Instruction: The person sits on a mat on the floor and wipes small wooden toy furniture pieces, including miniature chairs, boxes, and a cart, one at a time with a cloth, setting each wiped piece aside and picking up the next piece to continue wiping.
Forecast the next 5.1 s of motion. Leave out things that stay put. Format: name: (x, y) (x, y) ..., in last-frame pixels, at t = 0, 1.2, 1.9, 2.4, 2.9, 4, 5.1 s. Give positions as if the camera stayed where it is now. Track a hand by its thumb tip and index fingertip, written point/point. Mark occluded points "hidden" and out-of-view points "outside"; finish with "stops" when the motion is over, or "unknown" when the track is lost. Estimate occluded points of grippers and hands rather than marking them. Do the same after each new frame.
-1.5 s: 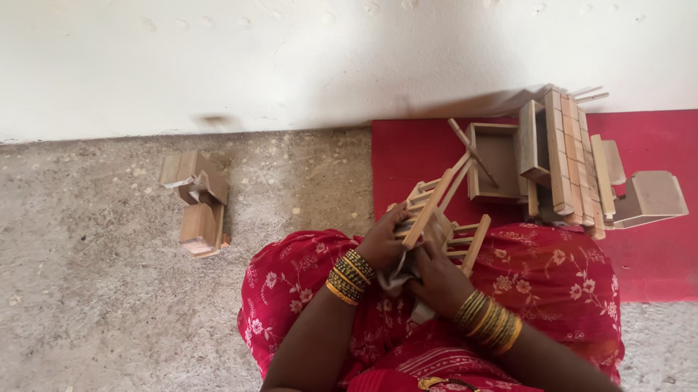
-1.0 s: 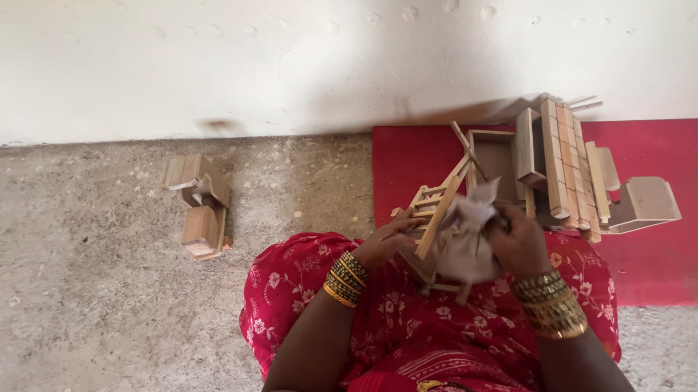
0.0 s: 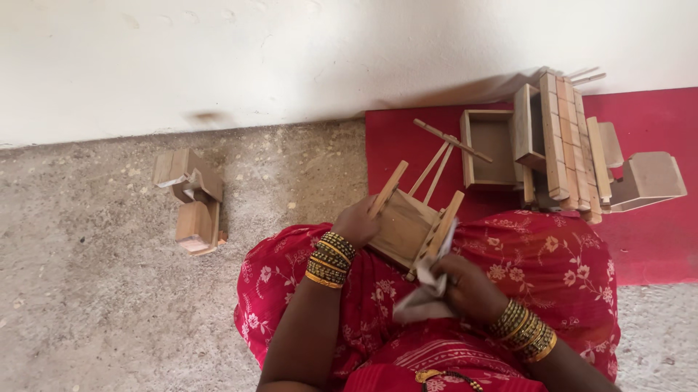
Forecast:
wooden toy cart with railings and yoke: (408, 221) (440, 211) (232, 193) (243, 213) stops
light grey wiping cloth: (428, 290) (480, 240) (453, 245) (452, 250) (425, 234) (410, 234) (404, 222)
left hand: (380, 217)/(381, 196) (380, 207)/(388, 197) (204, 200)/(194, 192) (217, 211)/(201, 207) (392, 192)/(387, 173) (615, 185)/(574, 161) (562, 168)/(545, 184)
right hand: (438, 281)/(433, 282) (477, 215)/(468, 204) (457, 224)/(452, 216) (459, 226)/(456, 216) (440, 213)/(436, 207) (418, 222)/(411, 218) (414, 224)/(409, 220)

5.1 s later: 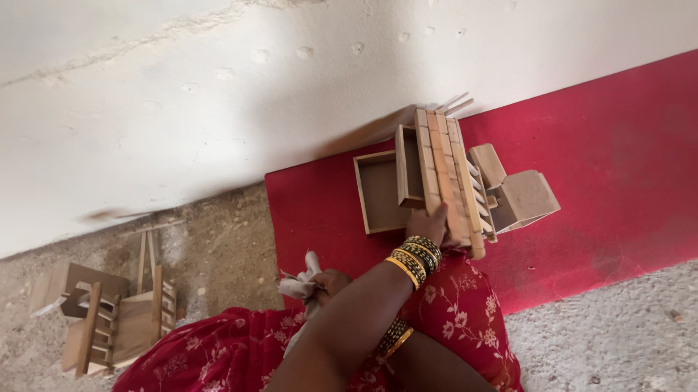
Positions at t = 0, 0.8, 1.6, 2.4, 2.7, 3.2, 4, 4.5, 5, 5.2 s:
light grey wiping cloth: (302, 294) (333, 290) (313, 256) (259, 268) (281, 248) (285, 249) (304, 247) (320, 242) (319, 247) (318, 248)
pale notched wooden stick: (429, 163) (294, 202) (274, 265) (275, 260) (266, 262) (271, 261) (266, 267) (187, 258) (103, 290) (117, 290)
left hand: (446, 202)/(440, 218) (262, 258)/(269, 270) (239, 278)/(248, 288) (236, 279)/(233, 269) (234, 275)/(218, 263) (230, 269)/(220, 258) (226, 270)/(230, 265) (109, 299)/(119, 288) (64, 326)/(83, 326) (85, 322)/(99, 324)
right hand: (312, 294)/(309, 289) (343, 269)/(341, 264) (324, 242)/(321, 246) (256, 283)/(254, 268) (271, 249)/(271, 239) (285, 267)/(285, 252) (299, 256)/(301, 245) (319, 251)/(329, 238) (322, 259)/(327, 239) (323, 262)/(325, 239)

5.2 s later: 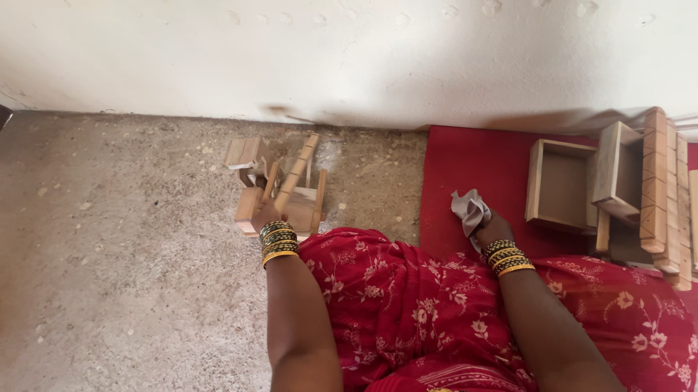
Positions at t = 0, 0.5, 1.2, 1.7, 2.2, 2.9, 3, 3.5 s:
light grey wiping cloth: (470, 211) (465, 215) (468, 219) outside (634, 211) (677, 207) (648, 208) (492, 223)
pale notched wooden stick: (296, 173) (320, 182) stops
orange-brown notched wooden stick: (654, 180) (654, 180) (654, 180) (654, 180) (655, 174) (643, 146) (610, 137) (435, 214)
left hand: (269, 189)/(273, 195) (321, 170)/(319, 157) (452, 211)/(463, 218) (455, 218)/(459, 218) (451, 221)/(456, 221) (439, 191)/(442, 188) (436, 186)/(438, 181) (361, 174)/(372, 173)
right hand: (472, 226)/(478, 205) (461, 218)/(461, 214) (460, 225)/(457, 214) (691, 209)/outside (636, 228)/(668, 213) (659, 214)/(666, 200) (636, 217)/(639, 199) (491, 234)/(485, 227)

